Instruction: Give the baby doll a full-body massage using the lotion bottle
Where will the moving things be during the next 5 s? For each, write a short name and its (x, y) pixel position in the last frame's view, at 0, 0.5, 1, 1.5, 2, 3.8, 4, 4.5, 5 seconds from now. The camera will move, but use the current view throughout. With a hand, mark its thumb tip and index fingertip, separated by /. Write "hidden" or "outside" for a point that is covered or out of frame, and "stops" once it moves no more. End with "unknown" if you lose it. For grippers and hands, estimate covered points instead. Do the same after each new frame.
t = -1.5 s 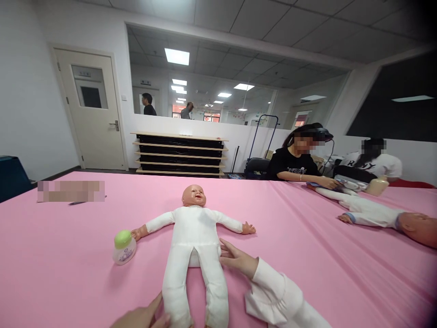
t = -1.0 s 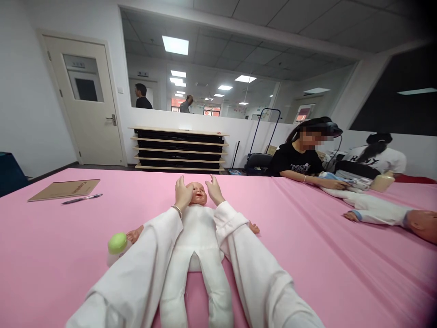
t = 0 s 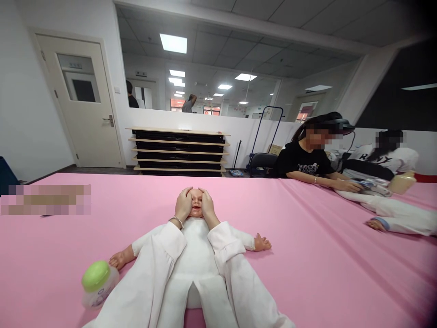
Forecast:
left hand: (189, 194)/(194, 188) (192, 193)/(194, 188) (191, 194)/(194, 188) (191, 192)/(193, 188) (192, 194)/(193, 188) (196, 206)/(187, 193) (200, 211)/(188, 193) (191, 204)/(187, 194) (197, 211)/(187, 194)
right hand: (202, 195)/(198, 188) (197, 195)/(198, 188) (200, 194)/(198, 188) (201, 193)/(198, 188) (198, 195)/(200, 188) (197, 204)/(205, 191) (198, 210)/(206, 195) (201, 205)/(204, 194) (196, 213)/(205, 195)

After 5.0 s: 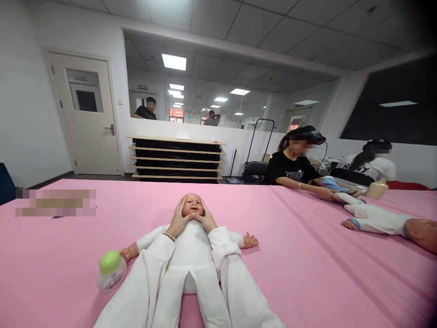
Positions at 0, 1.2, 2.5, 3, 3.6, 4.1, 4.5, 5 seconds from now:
left hand: (193, 213)/(185, 198) (186, 207)/(185, 199) (188, 209)/(184, 199) (193, 213)/(184, 199) (190, 212)/(185, 199) (186, 208)/(185, 199) (185, 208)/(185, 199) (180, 209)/(183, 204)
right hand: (193, 214)/(201, 199) (197, 210)/(199, 199) (200, 208)/(200, 200) (192, 214)/(201, 200) (197, 212)/(201, 200) (199, 209)/(200, 200) stops

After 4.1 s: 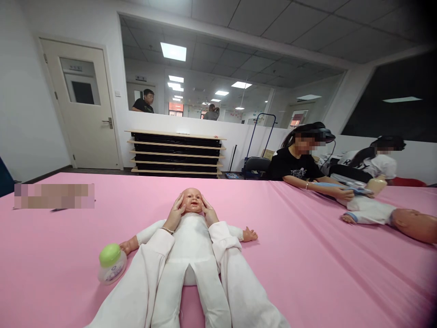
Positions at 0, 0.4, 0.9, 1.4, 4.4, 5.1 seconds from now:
left hand: (186, 202)/(185, 194) (185, 202)/(185, 194) (180, 203)/(183, 198) (151, 272)/(160, 254) outside/(219, 300) (198, 246)/(209, 230)
right hand: (200, 203)/(200, 195) (200, 203)/(200, 195) (202, 204)/(201, 199) (211, 228)/(207, 223) (203, 256)/(178, 259) (196, 242)/(184, 225)

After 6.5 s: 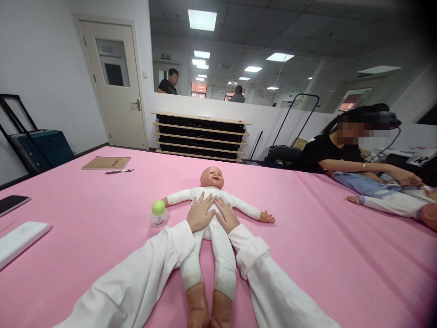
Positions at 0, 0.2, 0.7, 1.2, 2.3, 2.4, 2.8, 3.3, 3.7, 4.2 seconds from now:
left hand: (214, 210)/(216, 197) (212, 206)/(210, 195) (210, 209)/(215, 206) (211, 210)/(215, 199) (209, 210)/(214, 199) (209, 209)/(212, 199) (211, 202)/(215, 197) (212, 197)/(214, 190) (201, 194)/(198, 189) (183, 195)/(181, 191)
right hand: (214, 211)/(212, 199) (215, 211)/(216, 199) (213, 214)/(213, 208) (213, 213)/(213, 202) (215, 213)/(211, 201) (215, 213)/(212, 200) (218, 203)/(216, 196) (216, 198)/(216, 190) (221, 197)/(228, 195) (241, 204)/(252, 205)

